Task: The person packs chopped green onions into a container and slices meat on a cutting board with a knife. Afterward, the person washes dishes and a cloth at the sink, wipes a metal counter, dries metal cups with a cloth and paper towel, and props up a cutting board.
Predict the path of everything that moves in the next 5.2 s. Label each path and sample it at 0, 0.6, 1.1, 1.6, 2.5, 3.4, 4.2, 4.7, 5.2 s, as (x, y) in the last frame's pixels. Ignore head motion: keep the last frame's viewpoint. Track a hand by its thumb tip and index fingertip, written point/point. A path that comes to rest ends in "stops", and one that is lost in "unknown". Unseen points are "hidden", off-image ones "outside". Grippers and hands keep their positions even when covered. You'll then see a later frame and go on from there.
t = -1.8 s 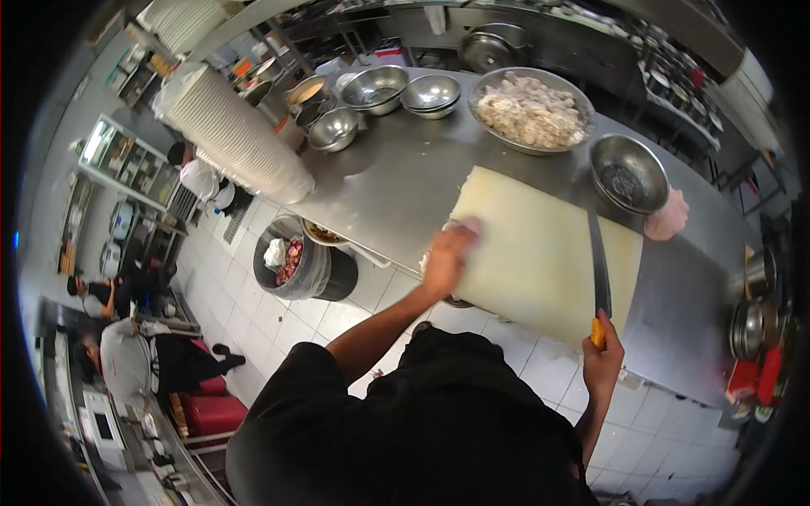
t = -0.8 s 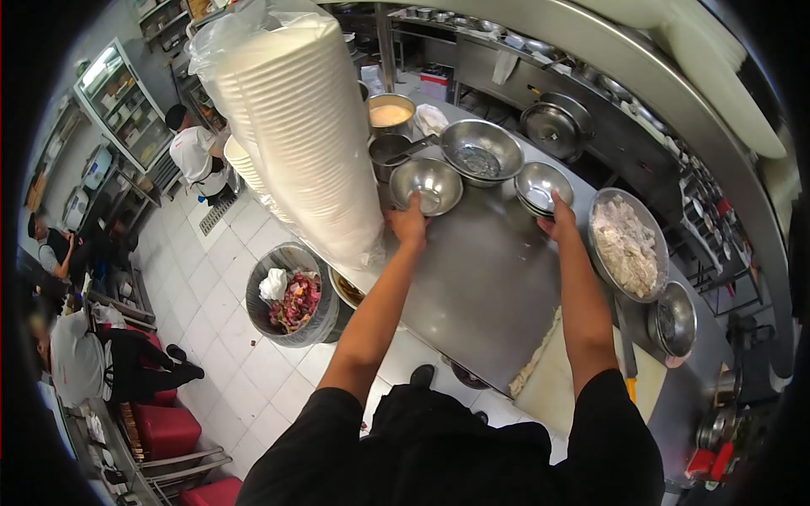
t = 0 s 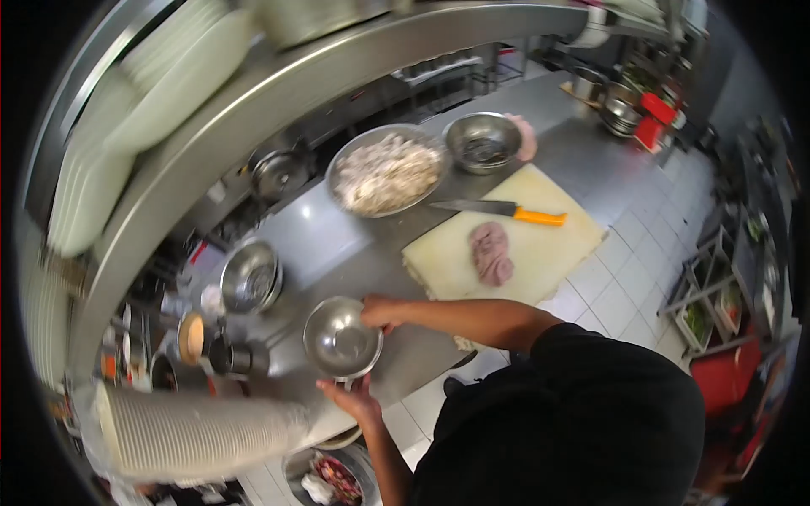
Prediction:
small steel bowl: (343, 344) (595, 132) (635, 100) hidden hidden hidden hidden hidden hidden
small steel bowl: (342, 335) (585, 130) (631, 97) (620, 107) stops
white paper order ticket: hidden (587, 30) (587, 30) (587, 30) hidden outside outside outside hidden
left hand: (316, 384)/(329, 370) (463, 311)/(450, 307) (521, 287)/(504, 282) (590, 60)/(549, 40) unknown
right hand: (364, 322)/(364, 325) (595, 155)/(589, 154) (635, 106)/(631, 110) (593, 132)/(585, 130) (596, 167)/(590, 165) (597, 169)/(589, 167) (595, 185)/(587, 183) (594, 191)/(585, 190) (590, 187)/(580, 188)

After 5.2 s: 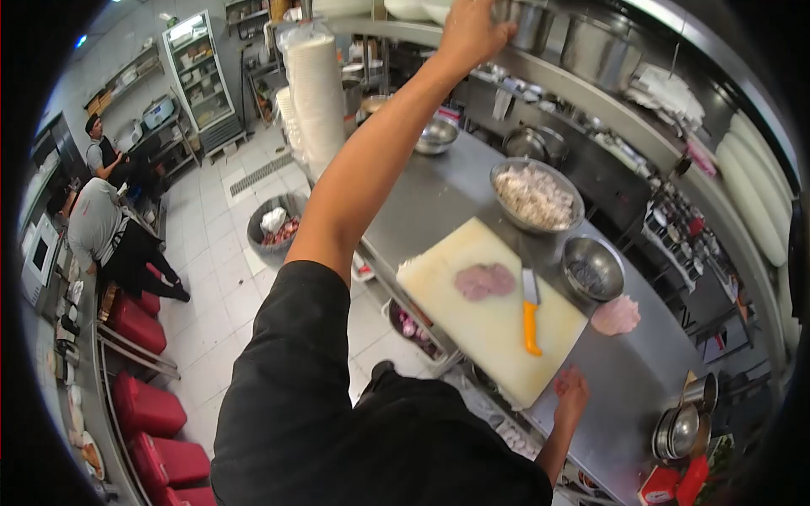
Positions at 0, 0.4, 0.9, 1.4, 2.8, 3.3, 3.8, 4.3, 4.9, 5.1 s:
knife with orange handle: (530, 297) (530, 297) (529, 294) (523, 276) (518, 311) (540, 346) (528, 335) (534, 311) (573, 418) hidden
mauve cloth: (483, 281) (483, 281) (483, 281) (483, 281) (528, 315) (523, 339) (478, 237) (492, 278) hidden hidden
left hand: (505, 20)/outside (458, 266)/(457, 249) (440, 297)/(438, 280) (394, 229)/(394, 218) (516, 312)/(527, 308) (525, 317)/(527, 312) (487, 221)/(484, 216) (485, 285)/(487, 285) outside outside
right hand: (574, 371)/(572, 366) (565, 373)/(567, 367) (532, 337)/(534, 330) (508, 290)/(513, 284) (501, 354)/(513, 352) (504, 393)/(523, 389) (487, 398)/(509, 393) (519, 349)/(525, 348) outside outside

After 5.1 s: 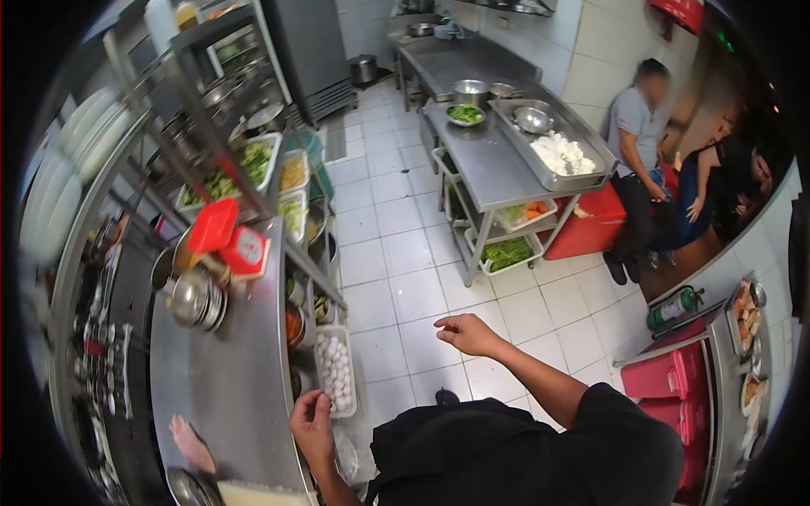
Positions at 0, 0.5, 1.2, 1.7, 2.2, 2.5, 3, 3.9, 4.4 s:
left hand: (325, 398)/(323, 393) (333, 223)/(333, 223) (337, 177)/(333, 181) (328, 162)/(327, 173) (338, 101)/(334, 105) (328, 115)/(325, 118) (370, 45)/(370, 45) (440, 64)/(442, 65) (436, 64)/(436, 66)
right hand: (440, 334)/(437, 325) (416, 194)/(416, 191) (412, 106)/(411, 105) (376, 73)/(375, 74) (412, 63)/(415, 63) (412, 44)/(418, 44) (432, 31)/(440, 33) (433, 46)/(434, 47) (434, 60)/(435, 62)

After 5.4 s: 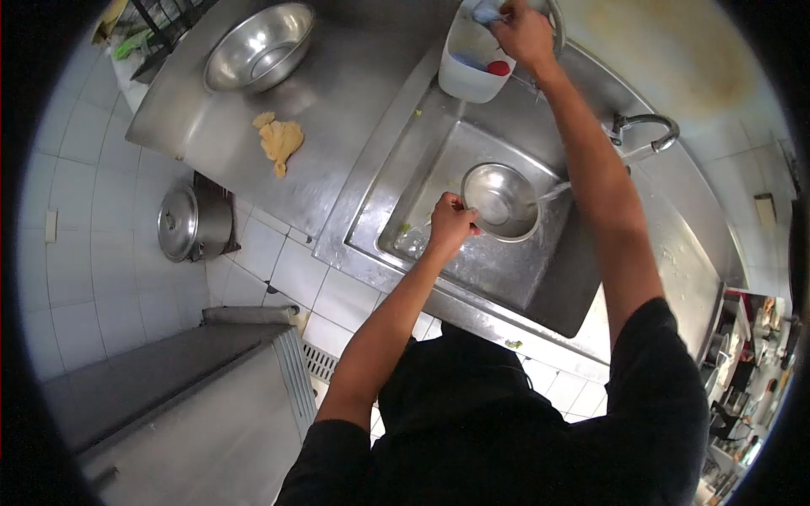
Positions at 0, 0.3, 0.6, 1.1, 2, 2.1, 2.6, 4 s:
small steel bowl: (499, 202) (538, 199) (524, 222) (554, 218) (538, 205) (481, 195) (422, 211) (516, 209)
blue sponge: (487, 14) (525, 153) (526, 232) (554, 243) (473, 44) stops
left hand: (477, 211)/(468, 205) (510, 203)/(499, 193) (503, 224)/(500, 220) (549, 198)/(552, 185) (514, 206)/(522, 187) (468, 208)/(474, 190) (397, 232)/(391, 230) (525, 196)/(529, 187)
right hand: (496, 24)/(504, 10) (529, 163)/(535, 151) (538, 237)/(535, 218) (565, 246)/(562, 235) (567, 173)/(565, 174) (526, 198)/(527, 198) (482, 215)/(486, 212) (589, 279)/(590, 272)

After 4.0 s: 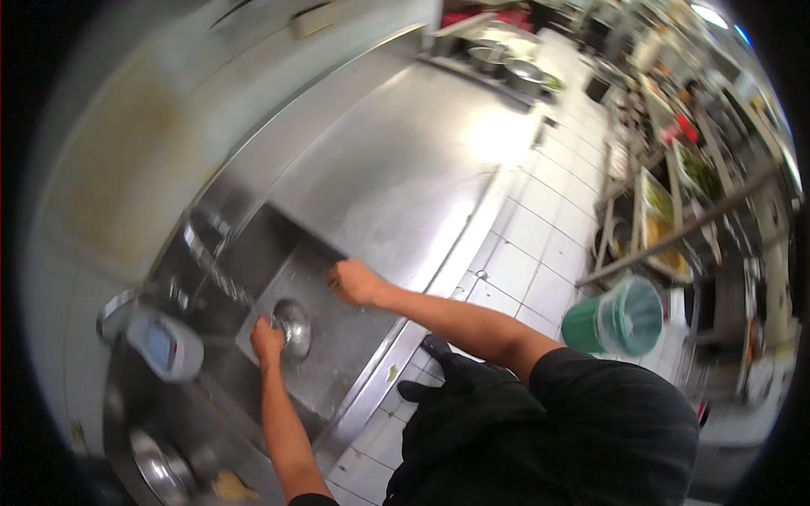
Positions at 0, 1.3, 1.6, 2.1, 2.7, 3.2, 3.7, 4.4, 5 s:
small steel bowl: (291, 329) (297, 350) (279, 389) (266, 416) (265, 391) (256, 435) (251, 402) (362, 224) (328, 255)
large steel mixing bowl: (162, 468) (162, 468) (162, 468) (162, 468) (162, 468) (162, 468) (162, 468) (159, 487) (157, 476)
left hand: (273, 329)/(267, 323) (279, 361)/(273, 359) (282, 409)/(274, 408) (297, 432)/(292, 438) (301, 411)/(298, 420) (293, 442)/(293, 451) (273, 430)/(272, 429) (188, 494)/(197, 489) (182, 491)/(185, 489)
right hand: (338, 289)/(332, 286) (277, 273)/(271, 272) (247, 317)/(237, 303) (225, 242)/(223, 227) (306, 187)/(297, 176) (292, 349)/(288, 343) (269, 364)/(267, 361) (379, 241)/(375, 244) (325, 295)/(324, 288)

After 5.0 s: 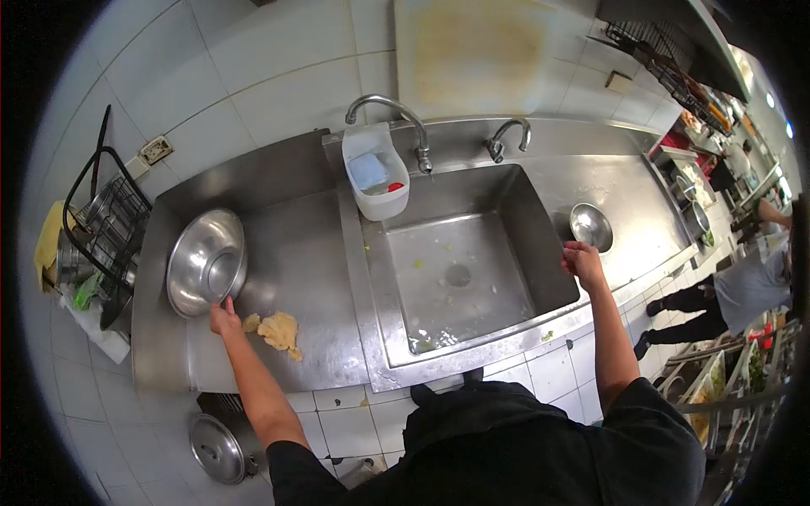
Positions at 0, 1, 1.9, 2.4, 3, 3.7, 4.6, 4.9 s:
small steel bowl: (590, 228) (591, 228) (632, 222) (652, 218) (588, 197) hidden hidden hidden
large steel mixing bowl: (206, 262) (235, 293) (583, 212) (589, 191) (577, 182) stops
yellow cloth: (277, 331) (277, 331) (277, 331) (277, 331) (277, 331) (277, 331) (269, 338) (285, 295)
left hand: (213, 296)/(216, 298) (226, 365)/(226, 362) (563, 242)/(560, 237) (580, 220)/(576, 219) (566, 250)/(564, 255) (382, 500)/(385, 499) (259, 474)/(255, 474) (301, 465)/(298, 465)
right hand: (567, 249)/(564, 246) (599, 242)/(607, 252) (639, 241)/(639, 242) (659, 238)/(659, 239) (615, 189)/(611, 186) (473, 222)/(460, 213) (266, 345)/(260, 339) (284, 291)/(280, 278)

